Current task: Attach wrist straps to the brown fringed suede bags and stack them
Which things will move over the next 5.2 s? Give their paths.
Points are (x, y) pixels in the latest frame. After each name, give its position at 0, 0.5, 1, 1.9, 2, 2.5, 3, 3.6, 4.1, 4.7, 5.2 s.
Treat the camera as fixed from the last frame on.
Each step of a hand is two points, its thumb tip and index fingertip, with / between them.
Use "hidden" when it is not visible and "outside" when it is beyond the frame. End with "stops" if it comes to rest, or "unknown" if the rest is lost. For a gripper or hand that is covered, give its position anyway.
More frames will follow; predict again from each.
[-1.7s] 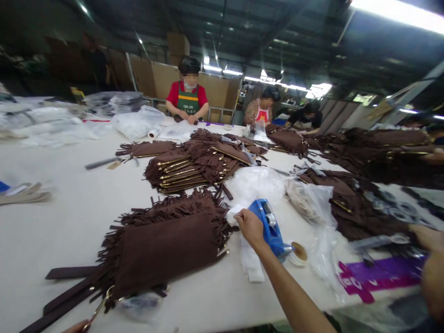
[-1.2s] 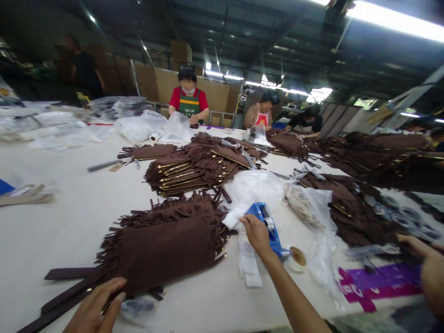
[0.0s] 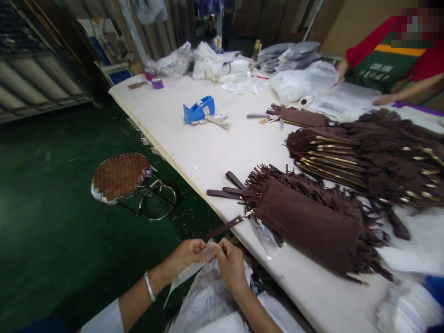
long clear plastic sleeve: (191, 270) (187, 253) (191, 251) (203, 246) (200, 246) (216, 240) (227, 243) (227, 241) (232, 234) (205, 233) (215, 235)
left hand: (209, 253)/(209, 253) (195, 253)/(191, 254) (198, 251)/(195, 252) (207, 245)/(208, 248) (204, 245)/(205, 248) (223, 238)/(221, 244) (239, 236)/(237, 239) (240, 233)/(236, 239) (236, 232)/(234, 237) (237, 230)/(240, 233) unknown
right hand: (215, 243)/(219, 258) (212, 230)/(214, 234) (213, 234)/(214, 239) (241, 226)/(237, 229) (245, 222)/(241, 226) (243, 227)/(241, 234) (249, 235)/(242, 235) (251, 233)/(243, 238) (256, 238)/(250, 225) (251, 228)/(249, 231) (257, 233)/(248, 227)

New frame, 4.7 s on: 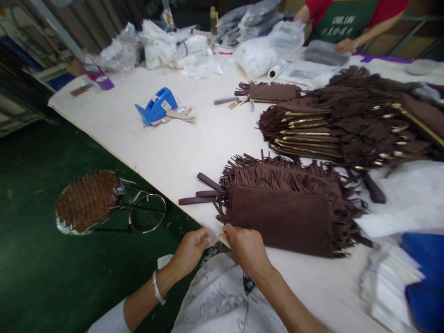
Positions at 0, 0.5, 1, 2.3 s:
brown fringed suede bag with wrist strap: (281, 220) (281, 221) (283, 220) (286, 228)
long clear plastic sleeve: (170, 260) (178, 260) (178, 263) (189, 277)
right hand: (228, 234)/(227, 236) (234, 238)/(225, 233) (232, 267)/(226, 265) (213, 254)/(213, 255)

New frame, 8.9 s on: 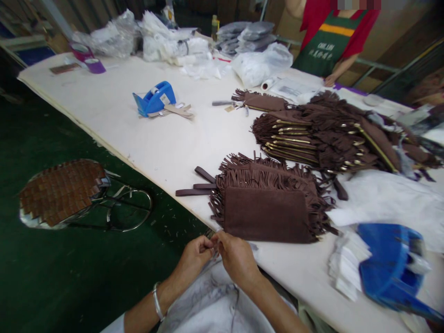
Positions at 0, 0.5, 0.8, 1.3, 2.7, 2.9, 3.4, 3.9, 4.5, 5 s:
long clear plastic sleeve: (208, 262) (209, 265) (210, 264) (213, 261) (212, 271) stops
left hand: (217, 251)/(214, 251) (217, 247)/(218, 253) (218, 247)/(218, 253) (218, 245)/(218, 251) (218, 255)/(221, 252) (218, 254)/(220, 253) (216, 255)/(219, 255) (215, 256)/(218, 254) (221, 254)/(220, 252) (222, 254)/(223, 256)
right hand: (222, 244)/(214, 245) (226, 250)/(224, 245) (225, 254)/(222, 250) (227, 259)/(224, 255) (221, 251)/(220, 253) (221, 250)/(219, 251) (222, 250)/(222, 253) (221, 249)/(221, 253) (221, 251)/(219, 246) (223, 255)/(222, 250)

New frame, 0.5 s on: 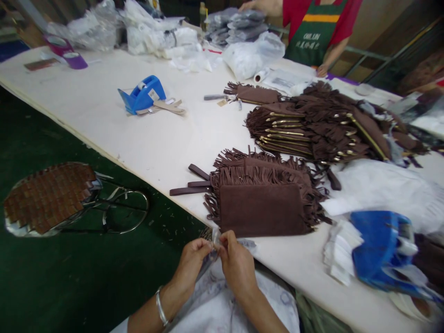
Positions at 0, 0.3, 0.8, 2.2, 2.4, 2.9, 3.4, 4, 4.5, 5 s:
left hand: (213, 245)/(215, 250) (215, 244)/(215, 250) (215, 242)/(215, 248) (215, 252)/(218, 249) (216, 251)/(217, 249) (214, 253)/(217, 251) (213, 253)/(216, 251) (218, 251)/(217, 249) (219, 251)/(220, 253) (222, 249)/(224, 251)
right hand: (223, 247)/(221, 242) (222, 250)/(220, 247) (225, 255)/(221, 252) (218, 248)/(217, 250) (218, 247)/(217, 248) (219, 247)/(219, 250) (218, 246)/(218, 249) (218, 248)/(216, 243) (220, 252)/(219, 247) (223, 255)/(219, 254)

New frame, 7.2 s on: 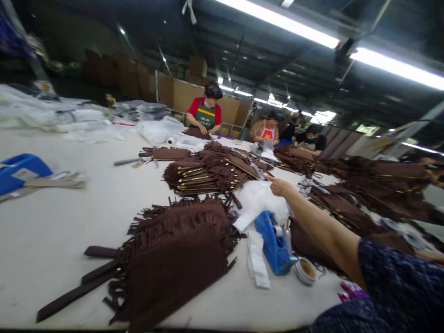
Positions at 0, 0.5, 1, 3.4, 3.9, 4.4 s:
brown fringed suede bag with wrist strap: hidden hidden (175, 273) (179, 233) (242, 189) (327, 196)
long clear plastic sleeve: hidden hidden outside hidden (200, 230) (288, 183)

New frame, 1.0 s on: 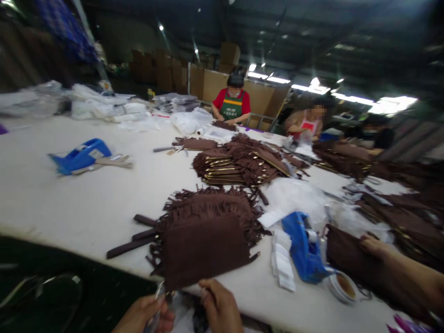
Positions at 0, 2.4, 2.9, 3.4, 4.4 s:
brown fringed suede bag with wrist strap: (205, 250) (209, 216) (278, 183) (400, 206) (400, 206)
long clear plastic sleeve: (154, 316) hidden (220, 219) (336, 185) (336, 185)
brown fringed suede bag with wrist strap: hidden (269, 210) (269, 210) (269, 210) (212, 231)
right hand: (207, 292)/(202, 285) (416, 231)/(420, 255) (336, 178)/(317, 180) (293, 202)/(289, 201) (235, 243)/(227, 232)

